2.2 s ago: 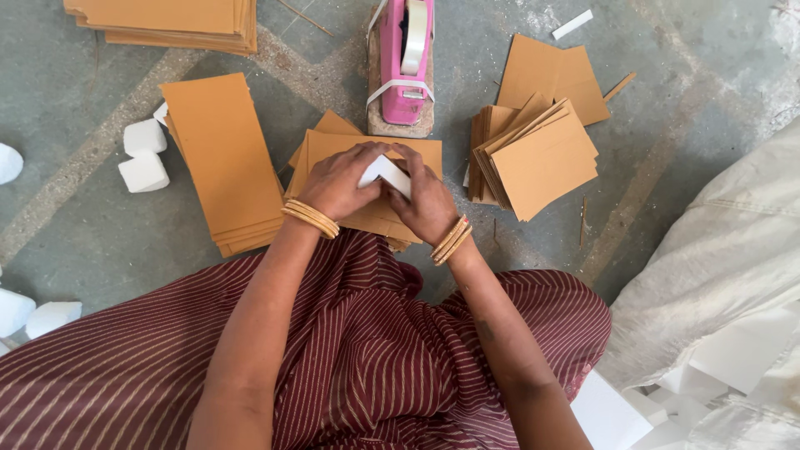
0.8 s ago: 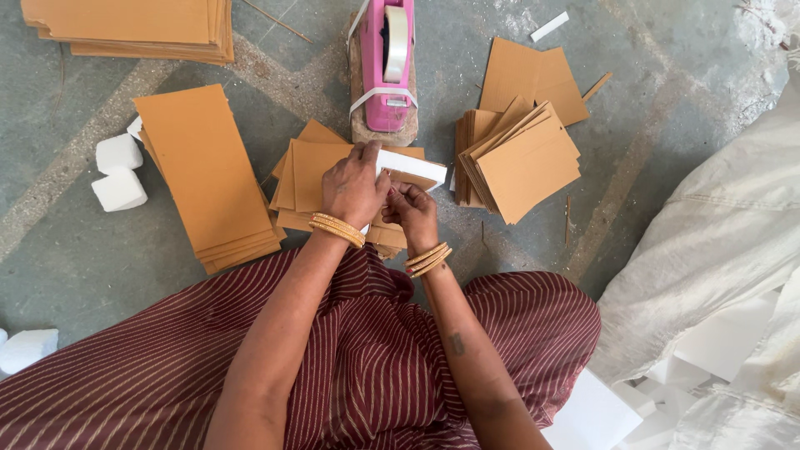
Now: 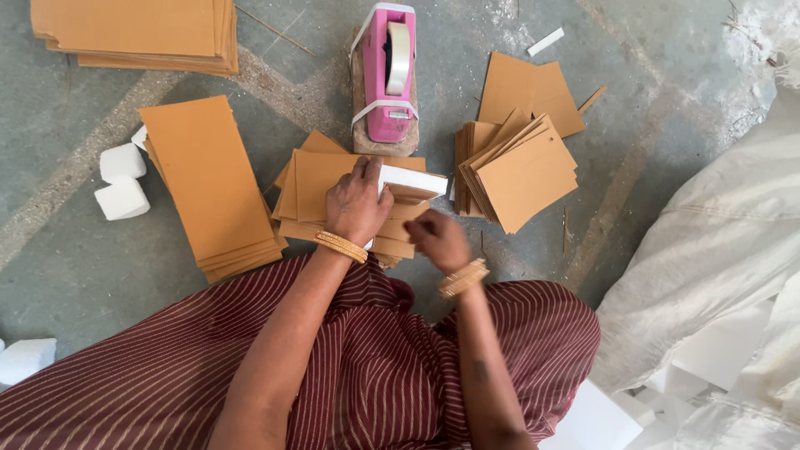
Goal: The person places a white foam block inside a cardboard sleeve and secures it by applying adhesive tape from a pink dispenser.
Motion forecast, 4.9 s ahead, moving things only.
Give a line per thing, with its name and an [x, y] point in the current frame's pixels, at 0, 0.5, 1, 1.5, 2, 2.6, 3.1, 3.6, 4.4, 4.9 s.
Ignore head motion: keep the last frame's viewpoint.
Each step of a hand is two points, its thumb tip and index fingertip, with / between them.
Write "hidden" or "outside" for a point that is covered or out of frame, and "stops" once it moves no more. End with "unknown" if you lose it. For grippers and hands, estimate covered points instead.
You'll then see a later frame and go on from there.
white foam corner piece with cardboard cover: [402, 190] [401, 188] [393, 215] [398, 225] [414, 240] [414, 249] [415, 246] [405, 268] hidden hidden
left hand: [385, 187]/[375, 156] [387, 189]/[376, 160] [384, 225]/[382, 196] [383, 246]/[385, 217] [374, 256]/[387, 229] [388, 247]/[403, 231] [404, 269]/[400, 197] [409, 226]/[379, 218] [354, 222]/[341, 215] [326, 210]/[310, 183]
right hand: [405, 224]/[410, 229] [400, 130]/[421, 94] [395, 180]/[407, 139] [396, 201]/[404, 162] [441, 209]/[422, 210] [435, 224]/[420, 231] [445, 225]/[434, 227] [442, 255]/[435, 237] outside [570, 366]/[581, 354]

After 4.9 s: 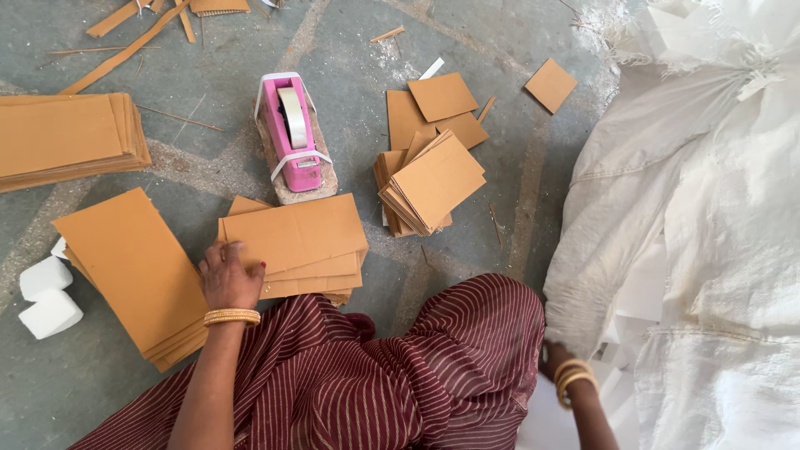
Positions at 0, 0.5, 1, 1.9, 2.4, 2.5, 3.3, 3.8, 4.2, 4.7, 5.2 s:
white L-shaped foam piece: [550, 419] [561, 425] [459, 258] [311, 219] [323, 219] [316, 238] [297, 251] [279, 259] [282, 255] [288, 237] [300, 234]
long brown cardboard sheet: [294, 235] [294, 235] [291, 231] [301, 228] [293, 251] [291, 252] [286, 256] [286, 260] [284, 256] [281, 225] [284, 229]
left hand: [262, 267]/[240, 245] [264, 269]/[230, 238] [260, 263]/[226, 236] [262, 243]/[239, 237] [235, 250]/[226, 240] [240, 251]/[233, 243] [284, 250]/[259, 238] [251, 264]/[235, 260] [257, 261]/[229, 256] [276, 273]/[249, 255] [286, 271]/[259, 248]
right hand: [531, 354]/[539, 339] [556, 393]/[567, 366] [530, 228]/[546, 206] [347, 186]/[354, 170] [369, 187]/[370, 176] [359, 206]/[360, 196] [335, 225]/[343, 211] [352, 237]/[351, 230] [321, 255]/[327, 232] [334, 261]/[343, 241] [340, 250]/[348, 234]

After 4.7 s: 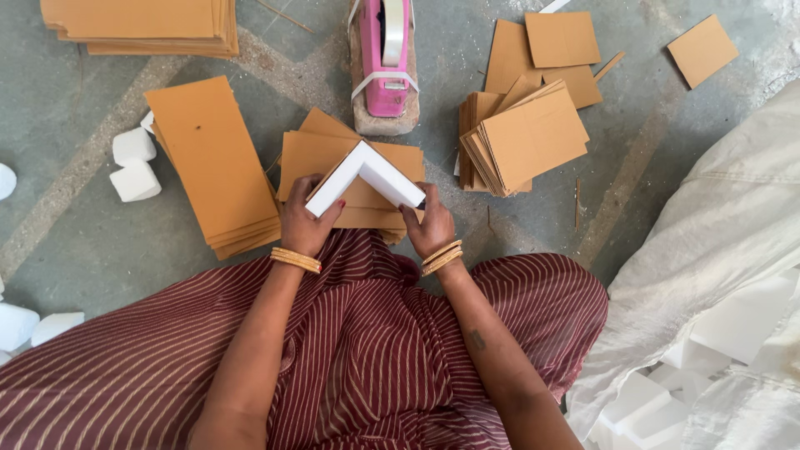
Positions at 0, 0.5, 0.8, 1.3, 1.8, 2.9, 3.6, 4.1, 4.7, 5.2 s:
white L-shaped foam piece: [365, 170] [381, 169] [390, 176] [369, 183] [371, 185] [375, 176] stops
long brown cardboard sheet: [356, 153] [358, 158] [370, 150] [354, 184] hidden hidden hidden hidden hidden hidden
small creased brown cardboard sheet: [535, 138] [535, 138] [535, 138] [535, 138] [535, 138] [531, 131] [526, 125] [520, 128] [520, 130] [528, 136]
stack of small cardboard sheets: [522, 139] [522, 139] [522, 139] [522, 139] [522, 139] [520, 132] [521, 122] [517, 129] [517, 137] [517, 137]
left hand: [344, 202]/[320, 178] [355, 203]/[332, 174] [358, 195]/[352, 156] [365, 167]/[357, 150] [363, 160]/[360, 142] [363, 164]/[354, 136] stops
right hand: [403, 204]/[417, 184] [412, 193]/[424, 177] [406, 199]/[409, 184] [375, 217]/[381, 239] [375, 165]/[382, 123] [544, 131]/[545, 146] [537, 115]/[545, 105] [520, 129]/[563, 85] [516, 144]/[535, 77] [539, 131]/[564, 96]

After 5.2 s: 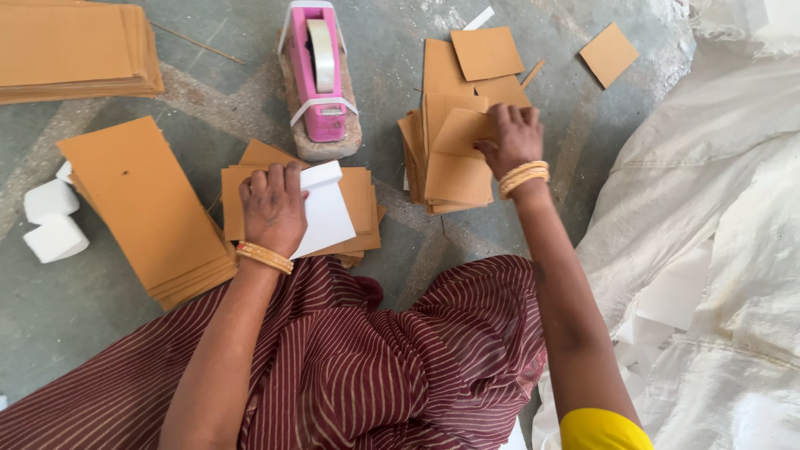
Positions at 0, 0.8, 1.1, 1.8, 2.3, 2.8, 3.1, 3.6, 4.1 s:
white L-shaped foam piece: [320, 206] [313, 180] [318, 177] [323, 182] [323, 177] [324, 176] stops
small creased brown cardboard sheet: [465, 153] [312, 228] [308, 226] [315, 220] [313, 220] [316, 217] [318, 216] stops
left hand: [306, 194]/[293, 164] [315, 182]/[312, 165] [319, 194]/[317, 165] [314, 200]/[297, 174] [312, 201]/[297, 169] stops
right hand: [475, 146]/[494, 112] [333, 199]/[315, 187] [323, 197]/[323, 183] [322, 200]/[332, 147] [324, 190]/[335, 161] [329, 225]/[351, 185] [330, 223]/[350, 185] [331, 227]/[353, 187] [335, 251]/[327, 218]

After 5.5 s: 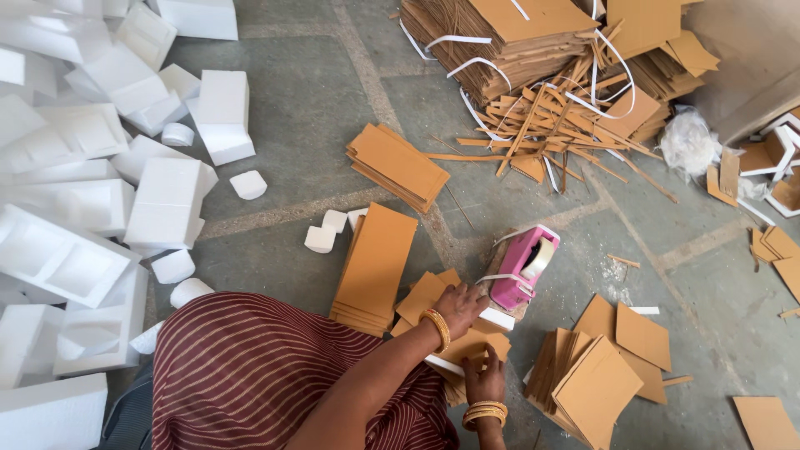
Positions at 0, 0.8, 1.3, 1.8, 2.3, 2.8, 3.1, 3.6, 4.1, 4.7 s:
white L-shaped foam piece: [495, 319] [489, 316] [491, 314] [488, 324] [487, 307] [476, 300] stops
small creased brown cardboard sheet: [470, 347] [463, 347] [463, 346] [464, 362] [464, 334] [460, 327] stops
left hand: [467, 321]/[483, 297] [473, 328]/[477, 296] [474, 327]/[477, 297] [474, 320]/[482, 297] [471, 319]/[474, 293] [458, 304]/[459, 285] [452, 309]/[459, 286] [450, 314]/[457, 286] [451, 313]/[457, 289] [450, 313]/[468, 285]
right hand: [466, 358]/[489, 344] [459, 365]/[480, 351] [461, 364]/[482, 352] [488, 340]/[507, 310] [488, 317]/[502, 299] [485, 312]/[499, 295] [486, 312]/[499, 296] [476, 319]/[501, 293] [471, 334]/[476, 309] [470, 339]/[474, 311]

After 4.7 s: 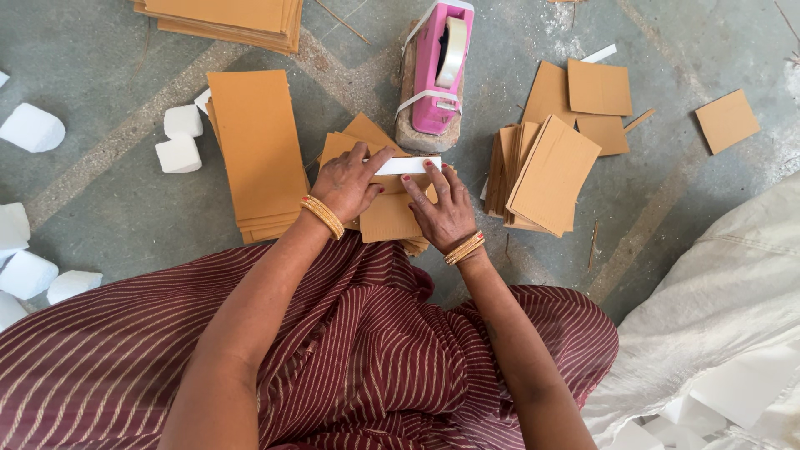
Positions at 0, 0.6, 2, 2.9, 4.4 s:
white L-shaped foam piece: [406, 167] [400, 167] [405, 179] [406, 188] [416, 168]
left hand: [380, 189]/[388, 148] [379, 191]/[385, 149] [382, 189]/[381, 163] [386, 196]/[383, 164] [390, 174]/[393, 150]
right hand: [413, 207]/[404, 178] [408, 198]/[407, 176] [416, 189]/[425, 162] [423, 201]/[438, 175] [422, 180]/[437, 159]

